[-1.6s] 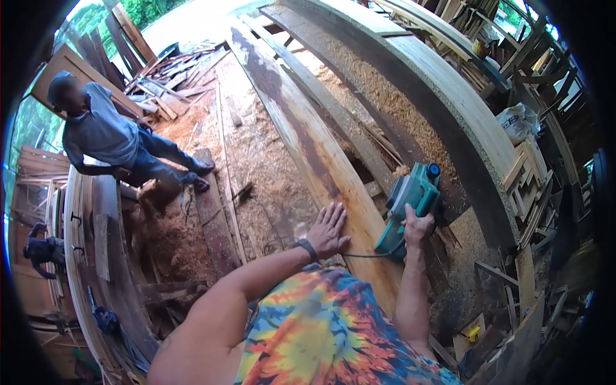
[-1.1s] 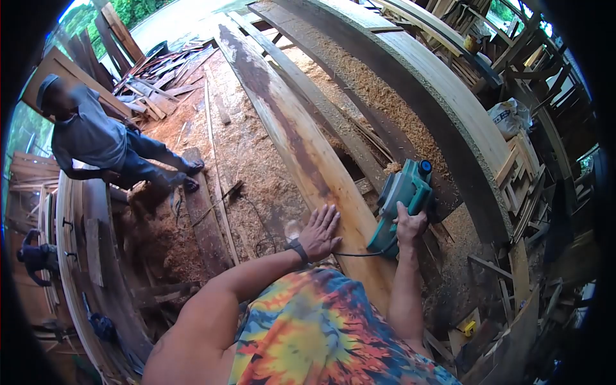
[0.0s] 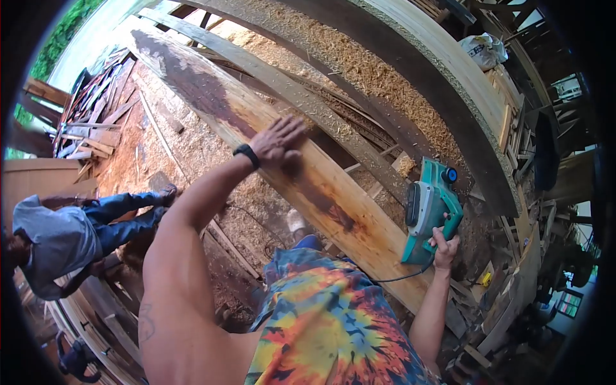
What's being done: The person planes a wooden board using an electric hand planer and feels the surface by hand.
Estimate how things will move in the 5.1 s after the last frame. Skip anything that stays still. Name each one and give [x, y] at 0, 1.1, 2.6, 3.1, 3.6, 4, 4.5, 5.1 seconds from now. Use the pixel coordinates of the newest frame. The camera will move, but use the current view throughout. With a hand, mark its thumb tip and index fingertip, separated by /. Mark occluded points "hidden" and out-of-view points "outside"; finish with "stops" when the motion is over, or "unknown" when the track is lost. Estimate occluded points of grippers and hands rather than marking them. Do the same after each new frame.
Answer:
teal electric hand planer: [430, 209] [431, 205] [433, 221] [436, 249] [427, 290] [422, 279] [355, 231] [355, 238]
black power cord: [395, 279] [395, 279] [396, 279] [385, 275] [332, 298] [418, 313] [393, 293] [352, 270]
left hand: [300, 152]/[303, 122] [251, 92]/[227, 85] [380, 286]/[378, 276] [362, 287]/[356, 276] [320, 298]/[312, 295] [317, 288]/[309, 285] [301, 276]/[296, 283] [289, 295]/[289, 301]
right hand: [436, 228]/[444, 213] [437, 228]/[444, 215] [454, 224]/[443, 213] [455, 240]/[443, 235] [436, 316]/[441, 308] [438, 305]/[441, 295] [374, 247]/[369, 229] [357, 229]/[366, 231]

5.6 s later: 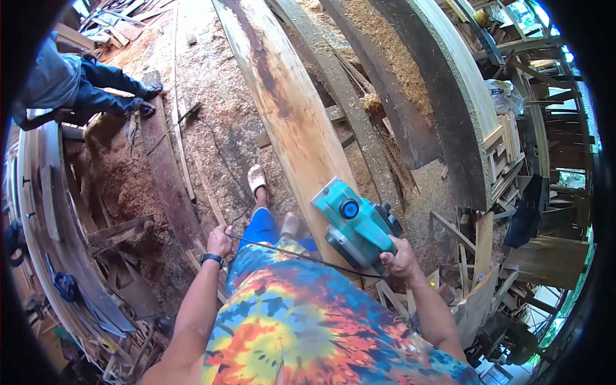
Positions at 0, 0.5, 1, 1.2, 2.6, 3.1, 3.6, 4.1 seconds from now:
teal electric hand planer: [356, 225] [300, 124] [264, 61] [290, 118] [271, 79] [352, 235] [289, 123] [278, 90]
black power cord: [300, 256] [289, 241] [247, 180] [211, 228] [213, 204] [299, 264] [262, 237] [260, 189]
left hand: [230, 225]/[225, 234] [216, 224]/[214, 233] [185, 225]/[186, 235] [184, 236]/[186, 244] [194, 234]/[198, 242] [229, 230]/[225, 236] [200, 219]/[201, 229] [193, 219]/[198, 227]
right hand: [380, 255]/[379, 249] [308, 118]/[312, 124] [254, 24]/[264, 47] [299, 102]/[303, 120] [264, 47]/[271, 70] [372, 269]/[372, 261] [293, 117]/[296, 125] [270, 59]/[282, 85]

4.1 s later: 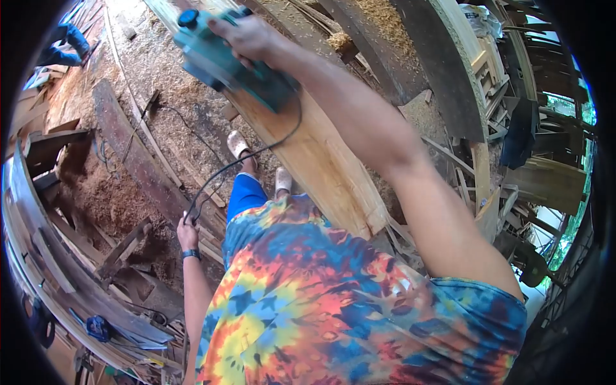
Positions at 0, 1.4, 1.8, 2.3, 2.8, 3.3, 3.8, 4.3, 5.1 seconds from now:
teal electric hand planer: [229, 58] [239, 53] [324, 126] [363, 172] [266, 63] [243, 43] [364, 167] [271, 69] [294, 131]
black power cord: [243, 159] [273, 184] [223, 190] [310, 220] [286, 191] [255, 153] [308, 217] [287, 200] [212, 232]
left hand: [186, 213]/[194, 218] [203, 202]/[204, 208] [198, 206]/[201, 214] [230, 199]/[227, 208] [206, 200]/[207, 211] [192, 208]/[195, 213] [228, 201]/[225, 210] [199, 198]/[202, 208] [186, 231]/[193, 237]
right hand: [210, 27]/[232, 51] [213, 19]/[223, 32] [344, 133]/[341, 135] [400, 200]/[395, 199] [273, 41]/[288, 60] [237, 8]/[252, 33] [403, 195]/[392, 194] [283, 55]/[290, 74] [319, 132]/[322, 146]

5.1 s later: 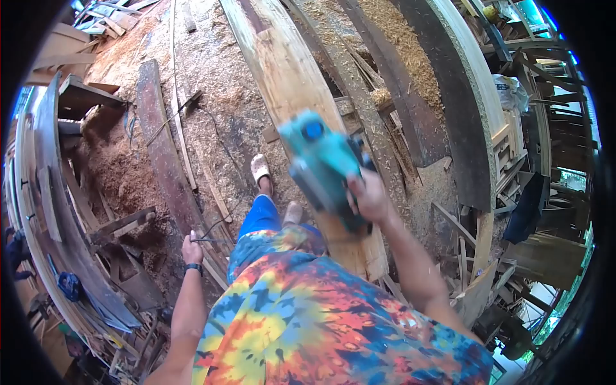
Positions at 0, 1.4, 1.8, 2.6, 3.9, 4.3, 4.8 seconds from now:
teal electric hand planer: [327, 168] [296, 122] [350, 255] [286, 112] [339, 224] [293, 120] [246, 10]
black power cord: [217, 241] [253, 194] [282, 265] [268, 217] [281, 248] [279, 224] [249, 142]
left hand: [192, 231]/[196, 239] [190, 225]/[195, 230] [223, 237]/[219, 244] [203, 220]/[207, 228] [226, 216]/[222, 223] [204, 219]/[205, 224] [190, 193]/[193, 199]
right hand: [350, 175]/[347, 188] [301, 96]/[300, 117] [372, 289]/[366, 280] [291, 98]/[296, 114] [361, 259]/[360, 252] [302, 115]/[308, 129] outside

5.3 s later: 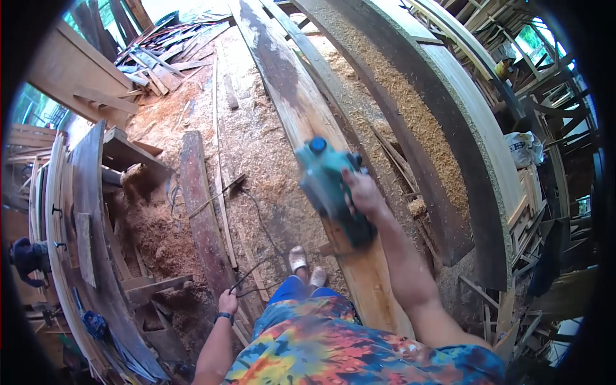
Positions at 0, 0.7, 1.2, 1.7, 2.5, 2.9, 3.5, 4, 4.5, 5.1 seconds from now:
teal electric hand planer: [333, 190] [355, 230] [298, 109] [299, 106] [364, 224] [315, 127] [300, 99] [378, 242] [348, 178] [293, 76]
black power cord: [258, 265] [311, 290] [297, 239] [275, 200] [312, 283] [306, 251] [274, 200] [318, 284] [313, 280] [285, 187]
left hand: [233, 288]/[233, 294] [251, 265]/[249, 273] [231, 238]/[233, 244] [215, 237]/[217, 245] [254, 244]/[250, 253] [235, 241]/[235, 250] [225, 239]/[229, 250] [255, 248]/[253, 253] [247, 243]/[246, 250] [231, 231]/[233, 239]
right hand: [345, 169]/[345, 190] [374, 248]/[374, 255] [300, 92]/[307, 112] [300, 83]/[304, 106] [390, 241]/[385, 257] [320, 111]/[323, 131] [297, 74]/[298, 92] [409, 264]/[398, 274] [370, 180]/[369, 201] [290, 46]/[297, 66]

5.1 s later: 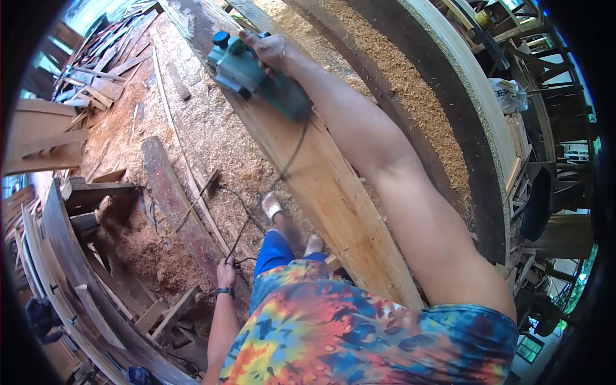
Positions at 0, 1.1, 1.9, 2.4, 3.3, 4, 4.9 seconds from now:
teal electric hand planer: [255, 75] [397, 279] [302, 127] [275, 89] [415, 309] [395, 258] [288, 97]
black power cord: [269, 189] [342, 296] [310, 252] [266, 195] [345, 304] [336, 297] [308, 266]
left hand: [228, 255]/[233, 261] [279, 270]/[272, 272] [243, 255]/[242, 262] [219, 255]/[224, 261] [303, 285]/[291, 278] [276, 282]/[265, 279] [245, 250]/[241, 250]
right hand: [241, 34]/[257, 59] [427, 303]/[416, 300] [303, 99]/[316, 130] [261, 39]/[266, 69] [437, 333]/[427, 332] [420, 279]/[413, 279] [295, 78]/[307, 110]

